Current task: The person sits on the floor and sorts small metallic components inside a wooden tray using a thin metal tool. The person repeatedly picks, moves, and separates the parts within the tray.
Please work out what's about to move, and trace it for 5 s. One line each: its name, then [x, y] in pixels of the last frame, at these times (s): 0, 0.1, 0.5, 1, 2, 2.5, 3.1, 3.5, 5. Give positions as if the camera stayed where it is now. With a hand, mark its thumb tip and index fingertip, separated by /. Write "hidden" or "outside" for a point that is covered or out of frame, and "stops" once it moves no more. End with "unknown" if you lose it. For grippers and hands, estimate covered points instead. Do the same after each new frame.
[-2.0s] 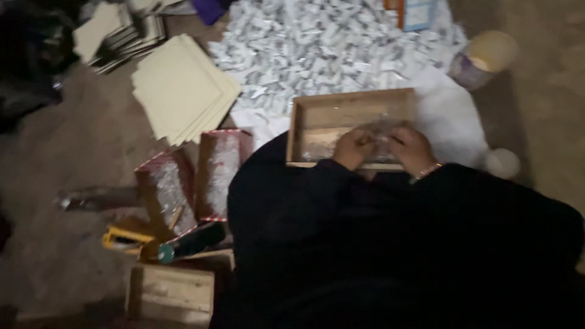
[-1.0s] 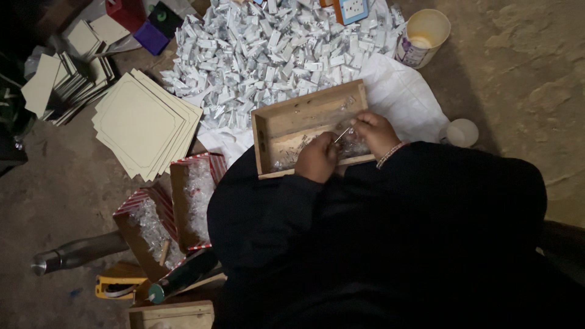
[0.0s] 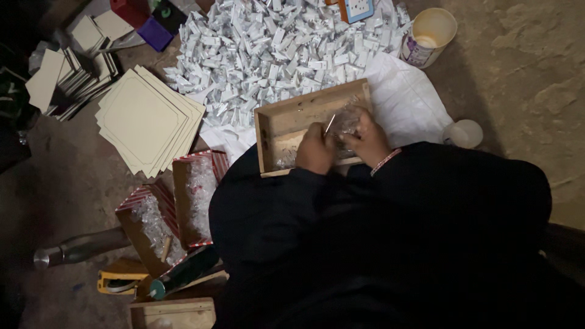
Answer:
left hand: [331, 134]/[327, 129] [333, 139]/[331, 125] [329, 136]/[332, 137] [327, 133]/[322, 130] [333, 136]/[331, 131] [331, 137]/[329, 134] [330, 135]/[330, 137] [329, 136]/[328, 136] [302, 148]/[294, 153]
right hand: [340, 135]/[345, 103] [343, 141]/[346, 104] [342, 135]/[341, 135] [340, 138]/[343, 140] [344, 134]/[343, 129] [339, 139]/[342, 134] stops

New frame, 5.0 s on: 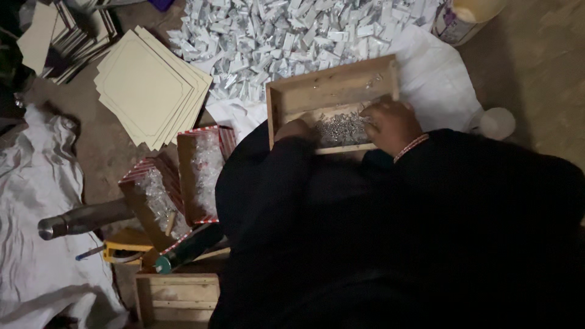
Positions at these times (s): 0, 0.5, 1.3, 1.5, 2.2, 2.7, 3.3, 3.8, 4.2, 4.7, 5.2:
thin metal tool: hidden hidden hidden hidden hidden hidden [357, 119] [359, 115] [362, 117] [351, 108] hidden
left hand: [317, 127]/[308, 132] [345, 121]/[347, 120] [249, 133]/[240, 134] [317, 124]/[308, 122] [351, 125]/[348, 123] [353, 127]/[353, 125] [353, 133]/[349, 125] [349, 127]/[350, 116] [351, 132]/[350, 121] [351, 120]/[349, 115] [300, 112]/[297, 107]
right hand: [366, 127]/[365, 116] [359, 125]/[358, 117] [364, 121]/[365, 115] [368, 118]/[367, 113] [359, 126]/[359, 124] [362, 122]/[357, 119] [360, 135]/[358, 130] [370, 107]/[367, 108] [370, 105]/[366, 108] [358, 124]/[353, 123] [362, 127]/[359, 121]

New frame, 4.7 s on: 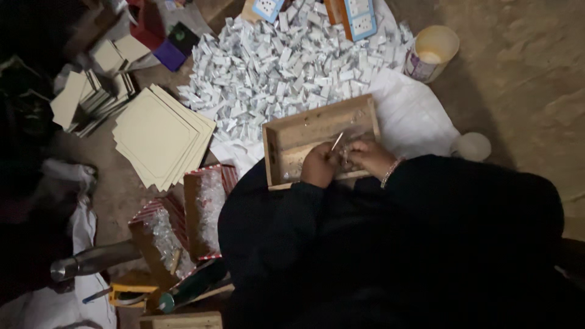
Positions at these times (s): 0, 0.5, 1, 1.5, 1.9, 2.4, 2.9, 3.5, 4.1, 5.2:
left hand: [338, 152]/[337, 147] [293, 146]/[290, 142] [225, 184]/[218, 189] [312, 158]/[306, 158] [327, 153]/[327, 154] [331, 151]/[331, 148] [335, 151]/[331, 148] [332, 153]/[333, 145] [338, 162]/[337, 155] [334, 157]/[335, 152]
right hand: [347, 155]/[343, 154] [350, 158]/[347, 153] [351, 156]/[345, 151] [349, 159]/[344, 152] [341, 158]/[339, 150] [344, 144]/[344, 144] [342, 146]/[340, 137] [351, 135]/[350, 139] [349, 142]/[348, 143] [341, 159]/[339, 154]

